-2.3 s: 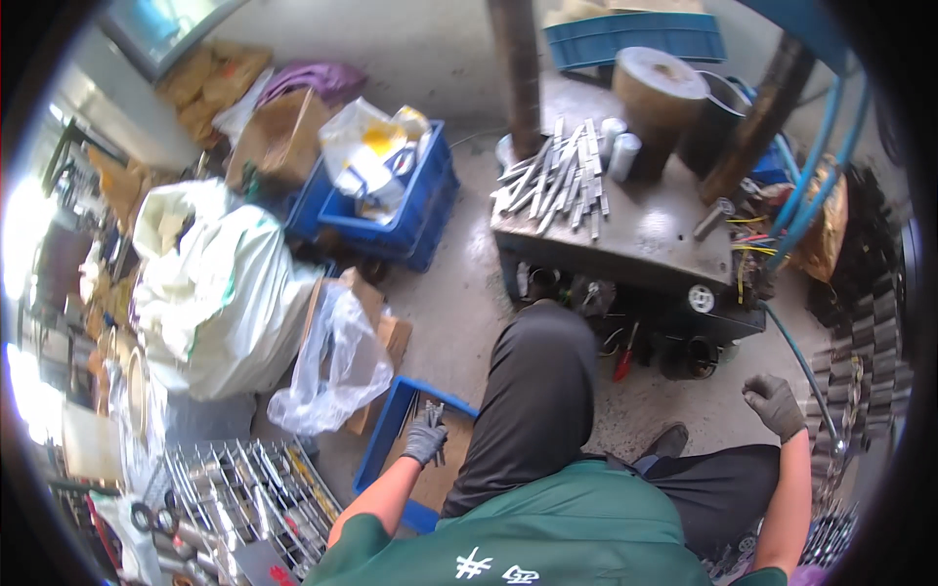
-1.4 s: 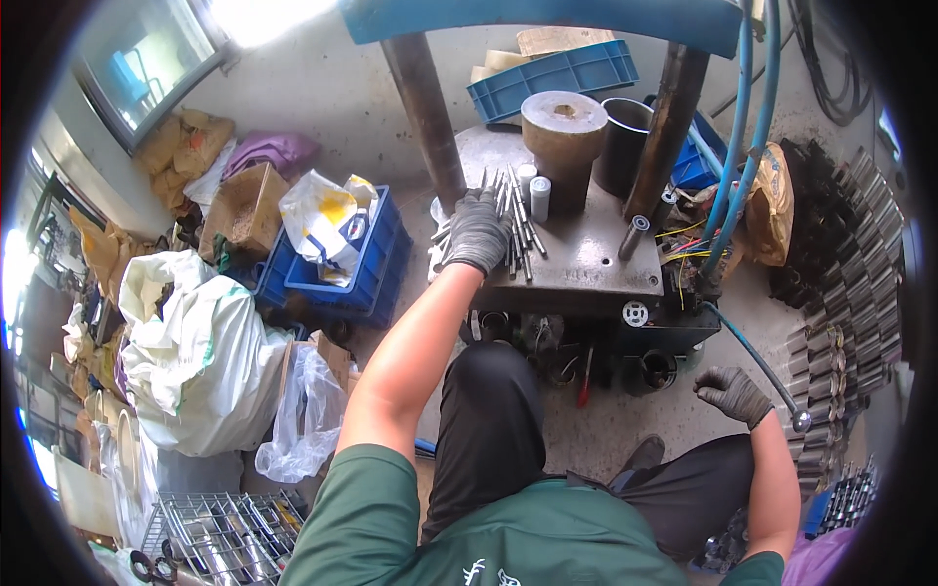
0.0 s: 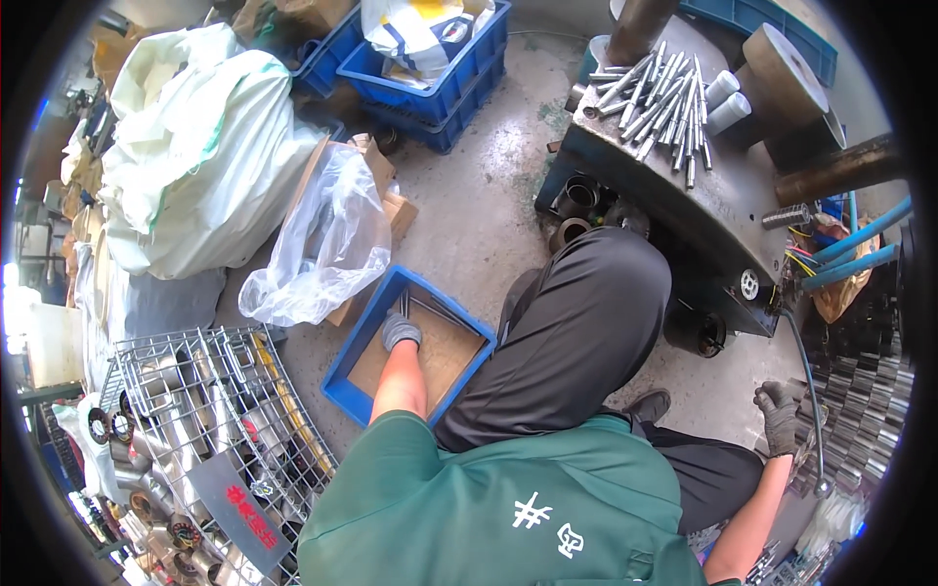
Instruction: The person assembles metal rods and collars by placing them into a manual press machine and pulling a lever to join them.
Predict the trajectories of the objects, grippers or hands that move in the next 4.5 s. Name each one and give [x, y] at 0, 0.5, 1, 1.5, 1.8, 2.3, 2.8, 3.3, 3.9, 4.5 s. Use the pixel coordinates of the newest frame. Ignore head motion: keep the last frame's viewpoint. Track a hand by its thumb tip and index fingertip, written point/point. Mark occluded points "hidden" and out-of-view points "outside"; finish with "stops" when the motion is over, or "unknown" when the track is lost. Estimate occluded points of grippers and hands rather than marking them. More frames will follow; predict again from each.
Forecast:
blue plastic crate with cardboard liner: [413, 352] [413, 352] [413, 352] [413, 352] [413, 352] [413, 352] [413, 352] [413, 352] [412, 348] [390, 324]
handful of steel rods: [412, 308] [430, 311] [425, 317] [432, 315] [424, 322] [420, 339] [641, 53] [665, 77] hidden hidden
left hand: [411, 326]/[394, 317] [447, 321]/[420, 327] [435, 313]/[416, 324] [445, 324]/[415, 322] [430, 334]/[416, 330] [431, 337]/[424, 324] [643, 75]/[631, 29] [682, 100]/[673, 62] [374, 392]/[352, 399] [340, 397]/[330, 385]
right hand: [761, 396]/[763, 387] [764, 396]/[765, 387] [762, 401]/[764, 393] [759, 400]/[760, 394] [758, 405]/[759, 398] [752, 404]/[755, 396] [752, 388]/[754, 375] [752, 399]/[753, 386] [760, 400]/[764, 382] [755, 385]/[758, 368]

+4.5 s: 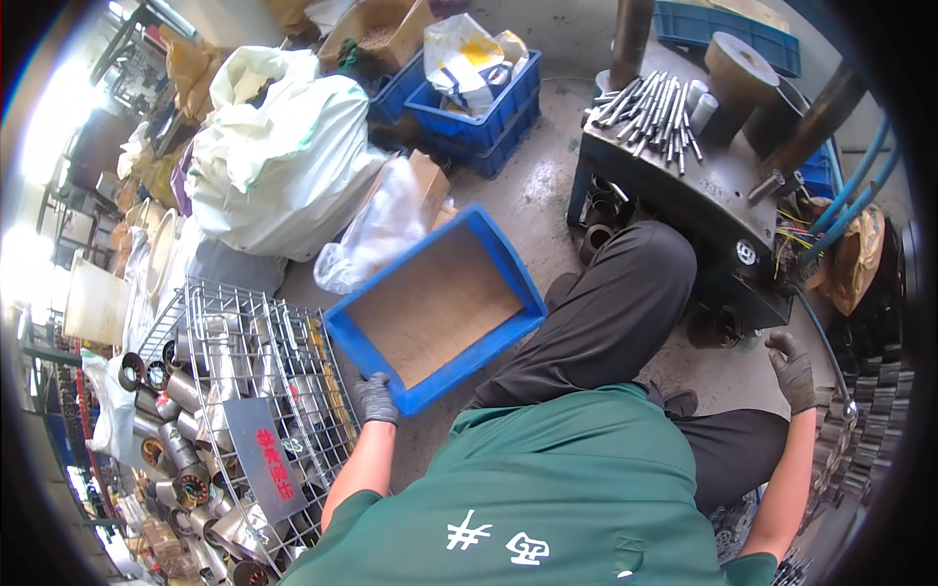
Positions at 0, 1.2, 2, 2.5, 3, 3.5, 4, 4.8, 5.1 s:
blue plastic crate with cardboard liner: [435, 311] outside [651, 537] stops
steel shaft rod: hidden hidden hidden hidden hidden [643, 86] [765, 187] [745, 241] [746, 233]
small ring bearing: [777, 172] [777, 172] [777, 172] [777, 172] [777, 172] [772, 179] [771, 191] [782, 201] [780, 201]
right hand: [771, 352]/[772, 334] outside [679, 525]/[678, 522] [767, 260]/[767, 245] [767, 192]/[780, 173] [766, 186]/[771, 176] [770, 199]/[765, 189] [788, 209]/[777, 195] [791, 211]/[781, 196]

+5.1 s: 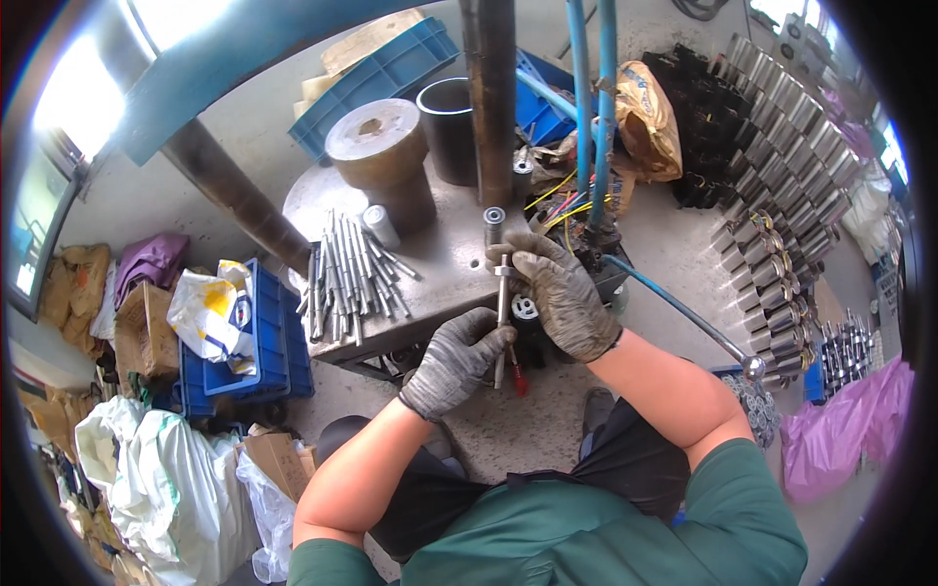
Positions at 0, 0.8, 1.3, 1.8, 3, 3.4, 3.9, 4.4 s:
steel shaft rod: [501, 322] [494, 309] [562, 241] [583, 243] [552, 302] [534, 310] [539, 290] [551, 333]
small ring bearing: [503, 271] [490, 307] hidden hidden hidden hidden hidden [548, 319]
round perforated metal collar: [525, 308] [527, 303] [528, 301] [556, 391] [470, 292] [365, 126] stops
left hand: [513, 333]/[512, 336] [508, 328]/[509, 314] [525, 315]/[521, 316] [560, 406]/[560, 387] [468, 303]/[463, 281] [375, 154]/[363, 123] [410, 222]/[413, 204] [475, 379]/[470, 373]
right hand: [527, 253]/[507, 244] [493, 295]/[476, 295] [552, 234]/[540, 236] [583, 240]/[570, 249] [535, 316]/[548, 304] [523, 325]/[526, 308] [529, 304]/[530, 287] [542, 341]/[539, 333]

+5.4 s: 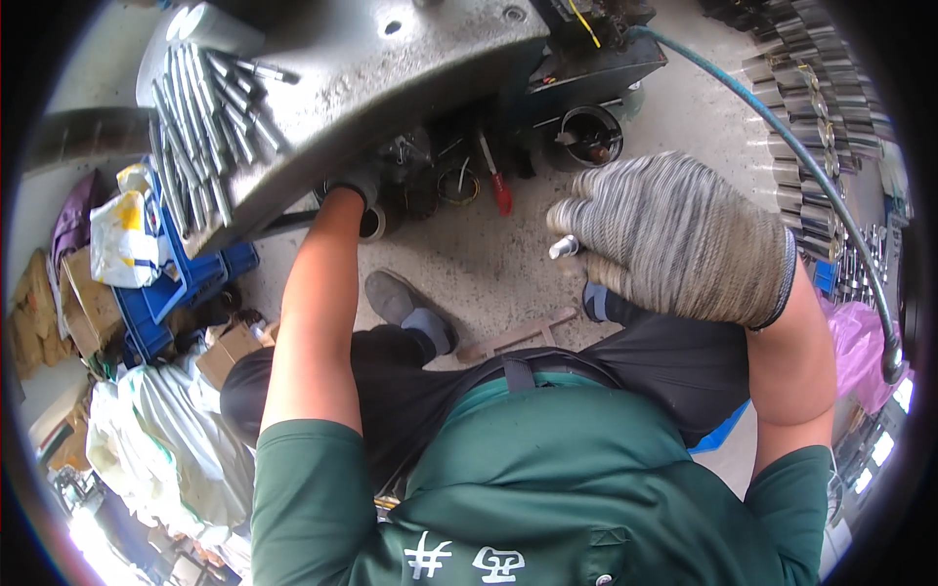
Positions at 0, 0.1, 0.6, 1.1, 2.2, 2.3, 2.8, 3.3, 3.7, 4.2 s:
steel shaft rod: [569, 246] [566, 248] [567, 247] [569, 243] [516, 306] [503, 323] [481, 219] [486, 214] [212, 97] [261, 81]
small ring bearing: hidden hidden hidden hidden [497, 286] [481, 314] [477, 216] [470, 202] hidden hidden
dark steel sleeve tube: hidden hidden hidden hidden [365, 225] [277, 208] [287, 167] [293, 188] [146, 91] [210, 33]
blue press lever with ball knob: [803, 154] [803, 154] [803, 154] [803, 154] [803, 154] [803, 154] [803, 154] [803, 154] [791, 147] [766, 48]
right hand: [581, 260]/[584, 224] [586, 257]/[584, 219] [600, 261]/[574, 211] [599, 255]/[582, 215] [513, 339]/[453, 265] [501, 352]/[435, 295] [483, 258]/[447, 164] [516, 240]/[500, 62] unknown

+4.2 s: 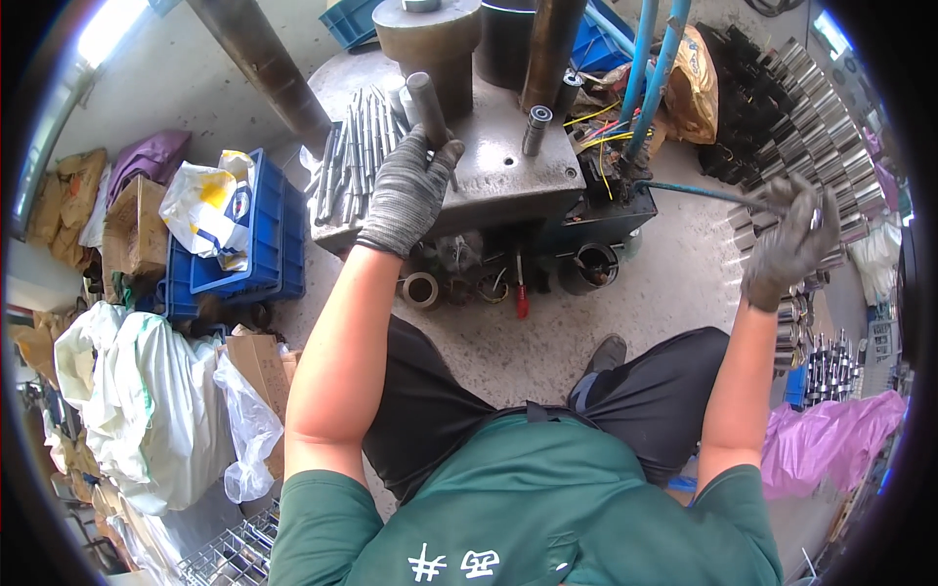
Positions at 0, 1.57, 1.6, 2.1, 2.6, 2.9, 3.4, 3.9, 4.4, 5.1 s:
steel shaft rod: [443, 158] outside outside outside outside outside outside outside stops
dark steel sleeve tube: [428, 111] outside outside outside outside outside outside outside outside outside
blue press lever with ball knob: [718, 195] [697, 162] [696, 162] [688, 173] [715, 206] [708, 232] [685, 233] [672, 271] [686, 268] [684, 263]
left hand: [454, 148]/[443, 144] outside outside outside outside outside outside outside stops
right hand: [805, 202]/[824, 184] [777, 130]/[795, 129] [777, 129]/[795, 129] [782, 133]/[798, 131] [789, 156]/[789, 138] [779, 232]/[780, 214] [736, 292]/[725, 264] [687, 364]/[696, 359] [700, 354]/[706, 345] [706, 348]/[706, 332]

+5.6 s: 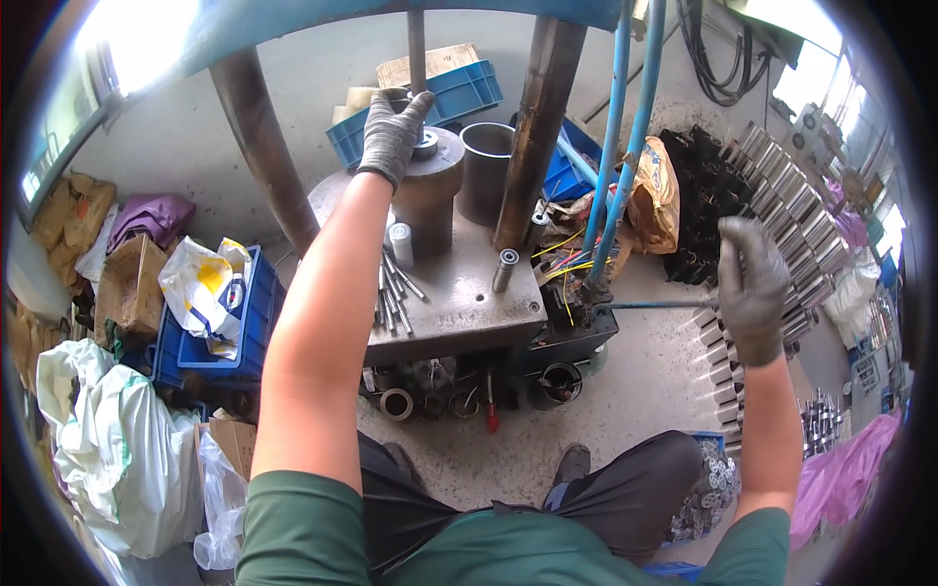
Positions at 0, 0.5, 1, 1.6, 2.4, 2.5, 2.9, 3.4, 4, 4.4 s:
steel shaft rod: [418, 113] [424, 121] [420, 121] [425, 124] [424, 131] [423, 131] [424, 131] [421, 133] [461, 276] [485, 366]
small ring bearing: hidden hidden hidden hidden [424, 135] [423, 135] [424, 136] [444, 205] [469, 293] [484, 347]
round perforated metal collar: [424, 144] [424, 144] [424, 144] [424, 144] [424, 144] [424, 144] [424, 144] [427, 146] [467, 289] [487, 365]
dark steel sleeve tube: [416, 51] [421, 55] [417, 55] [421, 71] [421, 81] [419, 79] [421, 80] [415, 74] [453, 116] [471, 294]
blue press lever with ball knob: [677, 305] [641, 380] [640, 385] [648, 380] [646, 375] [645, 373] [650, 372] [669, 287] [674, 276] [666, 340]
left hand: [432, 95]/[413, 95] [415, 90]/[424, 97] [415, 95]/[424, 98] [414, 105]/[427, 98] [414, 107]/[428, 101] [413, 107]/[428, 100] [414, 108]/[427, 102] [422, 105]/[425, 100] [464, 160]/[458, 128] [475, 312]/[487, 332]
right hand: [734, 246]/[734, 230] [653, 457]/[657, 441] [642, 471]/[653, 467] [659, 460]/[661, 451] [665, 448]/[662, 436] [666, 446]/[662, 434] [674, 432]/[667, 416] [710, 207]/[709, 192] [701, 189]/[701, 176] [701, 340]/[703, 313]

